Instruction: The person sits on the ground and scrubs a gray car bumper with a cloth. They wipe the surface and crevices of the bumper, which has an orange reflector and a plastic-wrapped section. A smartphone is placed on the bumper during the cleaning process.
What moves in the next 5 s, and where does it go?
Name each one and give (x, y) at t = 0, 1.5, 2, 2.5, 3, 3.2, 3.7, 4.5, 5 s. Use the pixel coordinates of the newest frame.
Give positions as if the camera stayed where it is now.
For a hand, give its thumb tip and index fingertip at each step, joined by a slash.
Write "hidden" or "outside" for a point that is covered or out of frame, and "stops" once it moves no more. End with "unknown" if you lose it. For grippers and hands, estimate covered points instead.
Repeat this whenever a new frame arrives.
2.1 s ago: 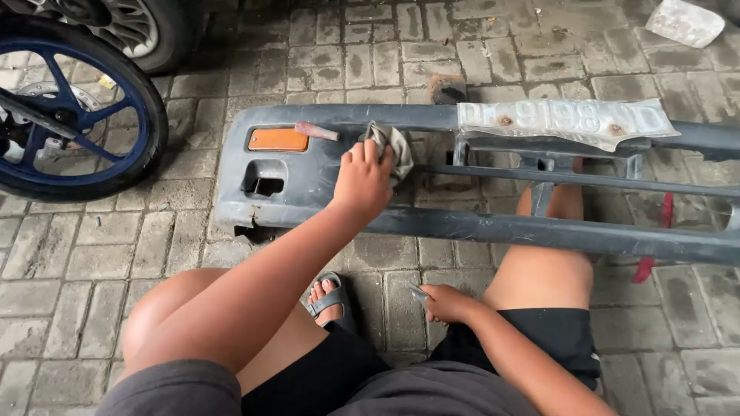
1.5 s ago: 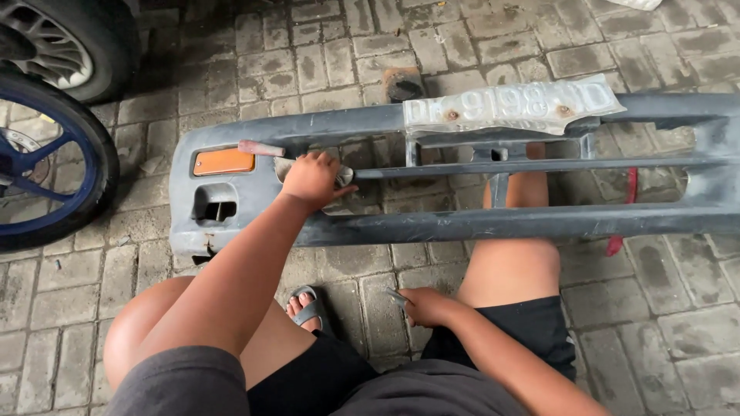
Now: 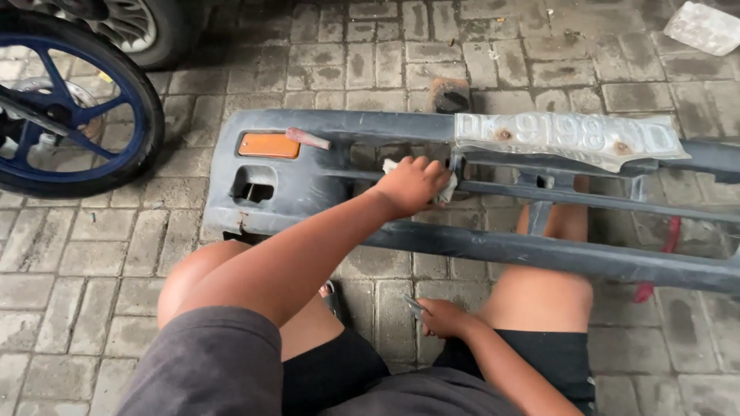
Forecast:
light gray cloth rag: (439, 185) (340, 197) (426, 231) (329, 203) (315, 196) (365, 205) (348, 212) (311, 187) (312, 184)
small gray sandpaper piece: (414, 306) (402, 304) (409, 303) (400, 305) (399, 305) (399, 305) (403, 306) (378, 226) (365, 182)
left hand: (443, 206)/(449, 172) (348, 227)/(351, 208) (415, 266)/(434, 240) (318, 226)/(328, 198) (328, 223)/(313, 194) (367, 237)/(366, 213) (354, 220)/(339, 213) (332, 209)/(316, 173) (335, 210)/(318, 171)
right hand: (421, 311)/(414, 316) (410, 312)/(409, 300) (418, 311)/(414, 299) (407, 314)/(403, 303) (405, 314)/(402, 302) (407, 314)/(403, 302) (410, 311)/(408, 299) (384, 238)/(377, 242) (358, 184)/(355, 183)

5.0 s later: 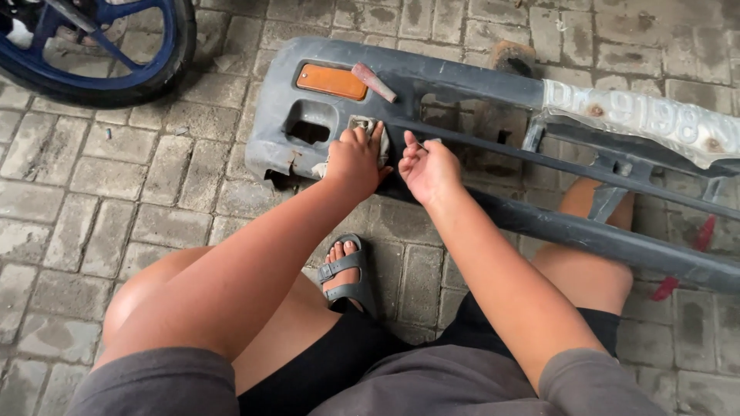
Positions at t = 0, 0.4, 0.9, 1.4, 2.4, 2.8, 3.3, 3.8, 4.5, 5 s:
small gray sandpaper piece: (430, 143) (425, 141) (421, 139) (425, 142) (415, 249) (438, 191) (438, 159) (437, 152) stops
right hand: (422, 144)/(418, 143) (414, 135)/(407, 137) (415, 142)/(400, 138) (426, 145)/(408, 140) (435, 251)/(417, 237) (433, 190)/(428, 182) (444, 160)/(435, 156) (424, 157)/(417, 153) (423, 155)/(422, 146) (430, 164)/(429, 150)

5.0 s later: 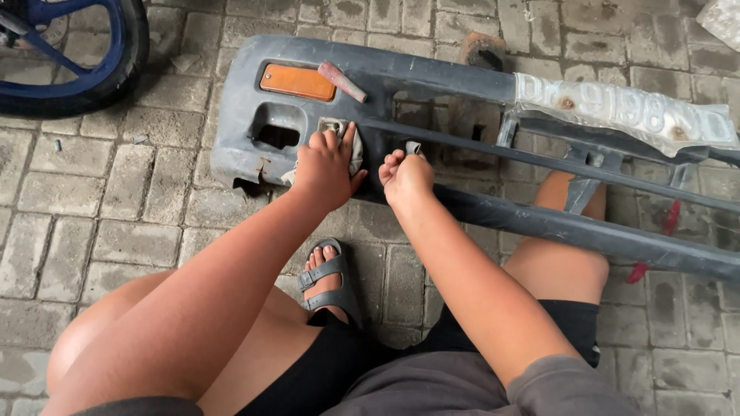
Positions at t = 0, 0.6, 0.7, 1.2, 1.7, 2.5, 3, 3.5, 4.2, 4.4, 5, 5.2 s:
light gray cloth rag: (343, 136) (344, 138) (343, 136) (347, 143) (341, 147) (384, 174) (375, 175) (327, 174) (303, 180) (315, 179) stops
small gray sandpaper piece: (412, 148) (406, 149) (412, 144) (427, 255) (435, 268) (447, 287) (517, 193) (410, 165) (520, 188) (515, 185) (518, 183) (534, 188)
left hand: (365, 174)/(349, 125) (364, 174)/(349, 125) (365, 174)/(350, 126) (364, 176)/(350, 127) (357, 179)/(345, 135) (436, 148)/(410, 134) (427, 145)/(388, 145) (373, 144)/(338, 142) (352, 150)/(318, 152) (367, 154)/(322, 157) (358, 164)/(346, 152) (365, 152)/(333, 146)
right hand: (407, 161)/(406, 147) (405, 162)/(400, 150) (409, 153)/(405, 143) (435, 260)/(419, 240) (432, 283)/(415, 270) (441, 290)/(432, 274) (529, 183)/(523, 178) (418, 158)/(416, 164) (534, 181)/(518, 174) (530, 180)/(524, 180) (534, 179)/(529, 179) (547, 181)/(538, 180)

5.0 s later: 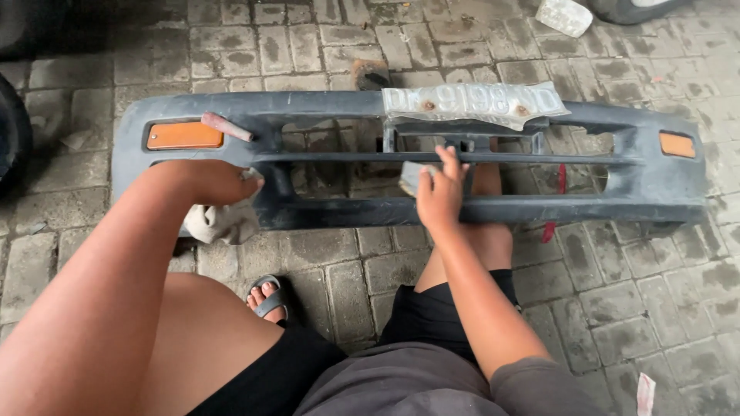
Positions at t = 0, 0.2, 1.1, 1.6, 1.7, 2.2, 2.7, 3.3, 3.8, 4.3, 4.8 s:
light gray cloth rag: (222, 220) (222, 215) (218, 210) (181, 197) (178, 197) (185, 192) (171, 195) (318, 181) (541, 164) (424, 159) (320, 163)
small gray sandpaper piece: (413, 178) (427, 179) (326, 183) (262, 188) (260, 187) (260, 185) (255, 186) (247, 188) stops
left hand: (254, 194)/(245, 185) (260, 181)/(235, 183) (252, 168)/(222, 178) (204, 149)/(180, 160) (201, 148)/(178, 159) (210, 142)/(184, 158) (191, 143)/(172, 163) (301, 171)/(303, 142) (296, 192)/(285, 165) (281, 181)/(262, 156) (239, 207)/(261, 176)
right hand: (425, 171)/(424, 172) (437, 170)/(431, 171) (332, 173)/(333, 175) (264, 172)/(282, 192) (261, 173)/(275, 188) (258, 170)/(273, 184) (240, 212)/(227, 181) (315, 183)/(309, 182) (528, 166)/(556, 158) (409, 165)/(427, 148) (304, 184)/(308, 145)

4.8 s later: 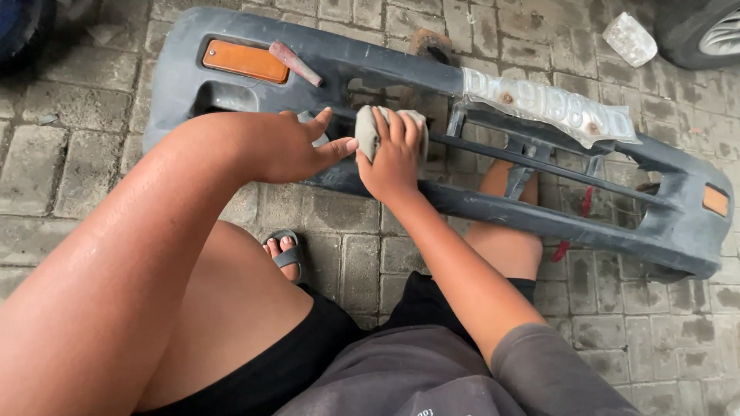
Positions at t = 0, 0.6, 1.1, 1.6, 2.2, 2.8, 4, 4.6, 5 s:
light gray cloth rag: (384, 131) (350, 113) (369, 121) (478, 166) (551, 197) (516, 185) (414, 208) (483, 210) (342, 177)
left hand: (318, 157)/(339, 129) (342, 131)/(321, 112) (337, 121)/(306, 110) (340, 123)/(309, 110) (343, 134)/(310, 113) (353, 134)/(338, 112) (338, 135)/(312, 106) (353, 156)/(339, 113) (313, 182)/(315, 143)
right hand: (360, 149)/(377, 108) (348, 122)/(351, 103) (368, 126)/(372, 109) (474, 185)/(478, 148) (548, 205)/(564, 196) (498, 196)/(520, 193) (421, 246)/(399, 216) (447, 225)/(484, 194) (336, 197)/(340, 158)

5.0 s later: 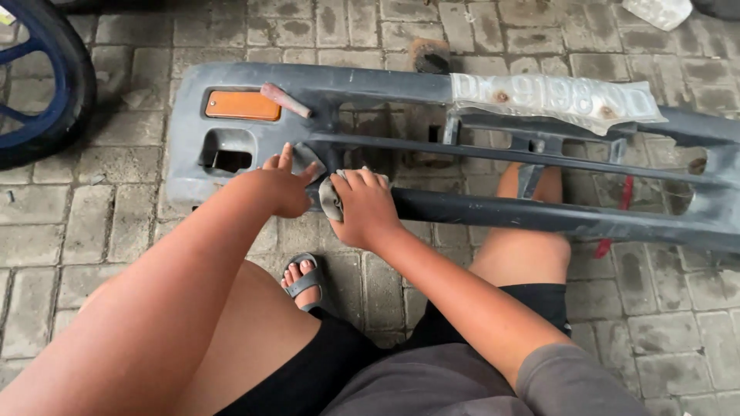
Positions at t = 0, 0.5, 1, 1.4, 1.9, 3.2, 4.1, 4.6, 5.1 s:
light gray cloth rag: (338, 196) (359, 155) (333, 160) (350, 139) (340, 180) (258, 167) (277, 171) (276, 182) (276, 182)
small gray sandpaper piece: (306, 161) (306, 161) (306, 161) (315, 170) hidden (219, 120) (247, 117) (344, 182) (527, 176)
left hand: (311, 205)/(311, 166) (314, 202)/(304, 171) (318, 207)/(304, 170) (313, 196)/(308, 142) (285, 192)/(281, 187) (207, 128)/(188, 129) (233, 129)/(222, 121) (329, 189)/(334, 166) (336, 228)/(352, 183)
right hand: (333, 216)/(333, 178) (349, 165)/(368, 174) (333, 183)/(353, 191) (354, 168)/(360, 127) (357, 199)/(357, 190) (266, 207)/(247, 178) (267, 224)/(274, 148) (348, 191)/(347, 188) (528, 182)/(539, 170)

